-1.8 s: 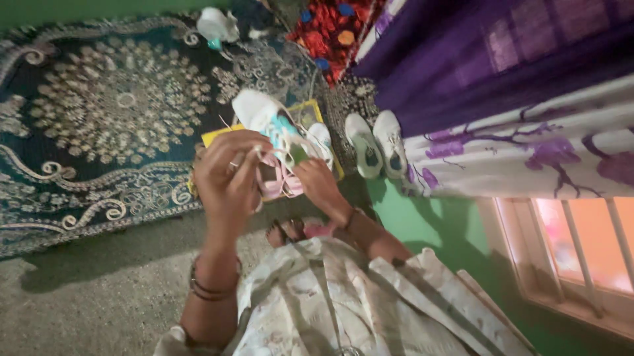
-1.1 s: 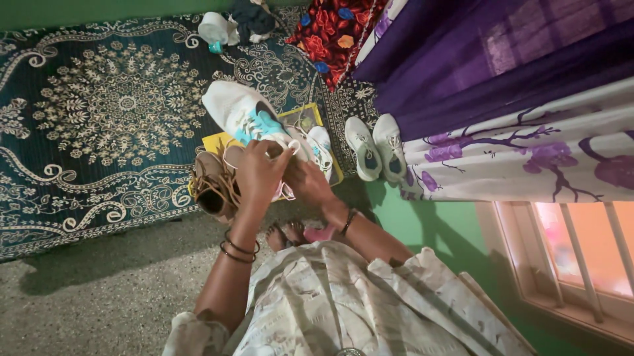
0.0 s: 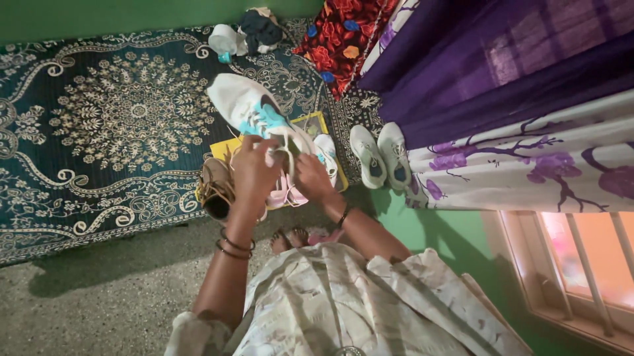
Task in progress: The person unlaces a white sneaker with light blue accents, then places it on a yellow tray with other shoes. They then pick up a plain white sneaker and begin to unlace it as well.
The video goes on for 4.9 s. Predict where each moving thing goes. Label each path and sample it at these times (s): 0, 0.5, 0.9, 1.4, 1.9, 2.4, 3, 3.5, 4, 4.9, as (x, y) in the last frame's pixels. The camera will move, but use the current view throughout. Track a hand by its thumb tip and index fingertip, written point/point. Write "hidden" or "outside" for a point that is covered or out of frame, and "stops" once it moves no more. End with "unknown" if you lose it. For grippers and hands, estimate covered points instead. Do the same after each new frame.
white sneaker with light blue accents: (256, 117) (229, 115) (240, 114) (234, 112) (254, 90) (259, 118) (249, 135) (255, 130) (247, 126) (270, 130)
left hand: (279, 152)/(276, 143) (275, 174)/(266, 166) (264, 169)/(264, 162) (264, 167)/(266, 158) (266, 169)/(270, 171) (268, 166)/(269, 157) (252, 143)/(259, 145) (254, 145)/(265, 141) (258, 134)/(264, 137) (274, 160)/(268, 149)
right hand: (289, 173)/(289, 170) (281, 167)/(275, 160) (291, 161)/(284, 152) (292, 169)/(289, 161) (283, 163)/(279, 154) (277, 167)/(274, 163) (266, 190)/(263, 178) (268, 188)/(269, 180) (267, 197)/(266, 189) (266, 157)/(265, 147)

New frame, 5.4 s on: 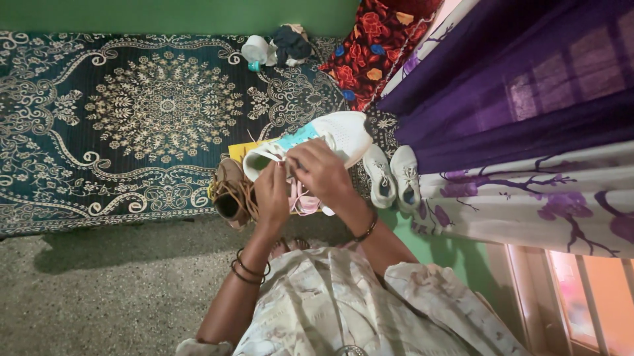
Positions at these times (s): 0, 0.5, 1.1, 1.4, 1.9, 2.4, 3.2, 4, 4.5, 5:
white sneaker with light blue accents: (307, 142) (306, 143) (310, 148) (305, 155) (309, 162) (301, 158) (303, 159) (294, 166) (299, 173) (299, 183)
right hand: (290, 164)/(291, 155) (293, 163)/(294, 155) (293, 162)/(295, 157) (295, 163)/(298, 157) (287, 167)/(288, 161) (288, 171)/(288, 164) (287, 170)/(285, 163) (287, 169)/(286, 163) (285, 171)/(284, 165) (289, 174)/(285, 169)

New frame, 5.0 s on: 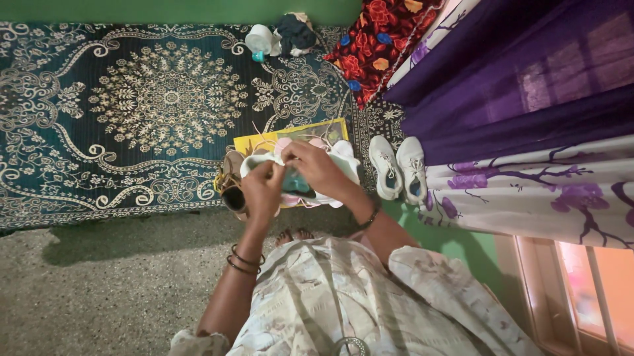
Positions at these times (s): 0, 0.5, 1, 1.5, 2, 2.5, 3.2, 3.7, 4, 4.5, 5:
white sneaker with light blue accents: (299, 175) (294, 171) (283, 171) (291, 152) (283, 135) (260, 133) (264, 123) (272, 132) (272, 133) (283, 124) (291, 115)
left hand: (281, 164)/(279, 166) (278, 165)/(277, 169) (265, 165)/(264, 174) (263, 169)/(265, 160) (253, 164)/(265, 164) (227, 165)/(259, 154) (246, 165)/(265, 152) (246, 161)/(272, 152) (251, 160)/(272, 154) (261, 148)/(273, 150) (240, 131)/(274, 135)
right hand: (290, 165)/(286, 160) (286, 168)/(283, 159) (324, 142)/(317, 151) (274, 165)/(282, 159) (271, 174)/(272, 171) (334, 269)/(312, 272) (270, 155)/(276, 151) (273, 158)/(275, 161) (273, 160)/(275, 162) (273, 152)/(265, 147) (299, 159)/(282, 161)

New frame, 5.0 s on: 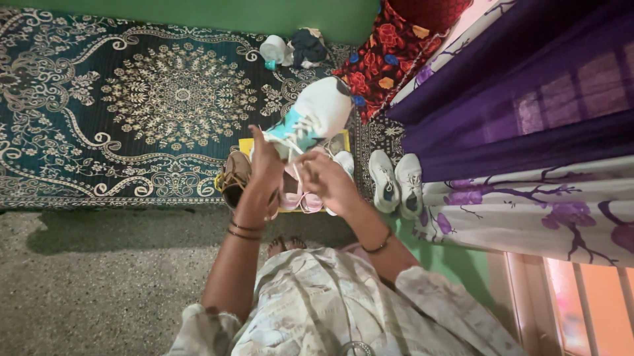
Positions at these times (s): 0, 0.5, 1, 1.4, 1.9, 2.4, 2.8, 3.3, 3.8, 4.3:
white sneaker with light blue accents: (305, 121) (290, 116) (282, 117) (290, 118) (297, 123) (286, 120) (282, 116) (276, 118) (280, 121) (273, 124)
left hand: (255, 131)/(287, 138) (277, 123)/(276, 128) (261, 126)/(266, 129) (270, 141)/(270, 137) (272, 141)/(276, 142) (272, 160)/(275, 159) (276, 161)/(279, 141) (270, 157)/(275, 146) (273, 161)/(272, 150) (262, 170)/(271, 167)
right hand: (313, 162)/(296, 162) (323, 168)/(317, 184) (335, 178)/(339, 195) (295, 186)/(297, 161) (292, 159)/(292, 156) (289, 158)/(290, 154) (285, 163)/(286, 156) (283, 161)/(282, 150) (284, 167)/(283, 156) (280, 146)/(282, 146)

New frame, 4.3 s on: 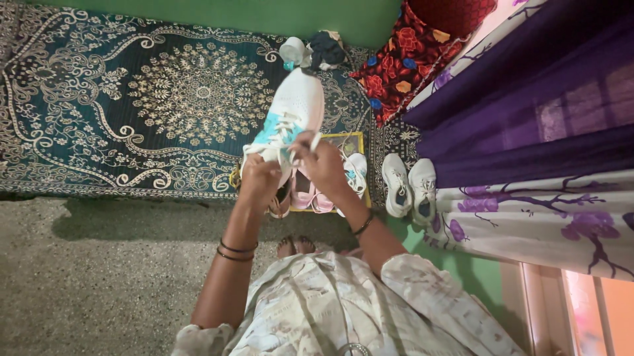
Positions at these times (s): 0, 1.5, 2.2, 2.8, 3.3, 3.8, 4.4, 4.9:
white sneaker with light blue accents: (287, 125) (262, 138) (199, 127) (226, 134) (248, 138) (254, 140) (262, 145) (256, 144)
left hand: (275, 169)/(283, 167) (283, 171)/(269, 148) (236, 159)/(219, 139) (265, 165)/(249, 140) (267, 166)/(260, 145) (264, 162)/(269, 149) (266, 158)/(271, 149) (263, 156)/(266, 152)
right hand: (294, 145)/(296, 145) (287, 154)/(288, 143) (328, 120)/(332, 118) (337, 111)/(336, 109) (265, 154)/(263, 142) (268, 157)/(256, 142) (273, 162)/(257, 147) (282, 166)/(260, 146)

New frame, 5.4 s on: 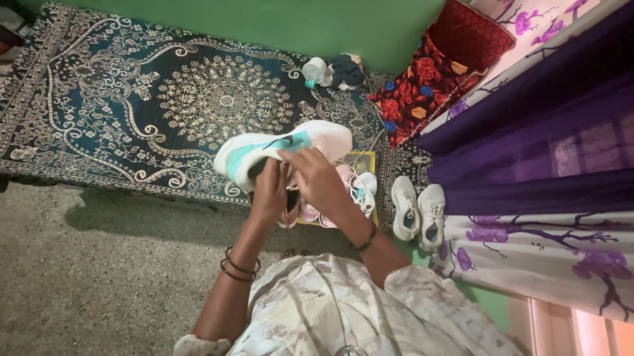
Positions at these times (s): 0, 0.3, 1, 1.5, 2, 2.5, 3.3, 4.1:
left hand: (284, 163)/(286, 157) (284, 163)/(284, 157) (270, 158)/(274, 149) (264, 154)/(267, 151) (261, 149)/(264, 140) (266, 153)/(263, 149) (264, 152)/(271, 148) (266, 173)/(265, 157)
right hand: (298, 172)/(280, 150) (296, 170)/(277, 149) (276, 156)/(273, 142) (271, 163)/(265, 150) (272, 158)/(267, 142) (275, 156)/(271, 143) (280, 151)/(276, 141) (314, 175)/(307, 165)

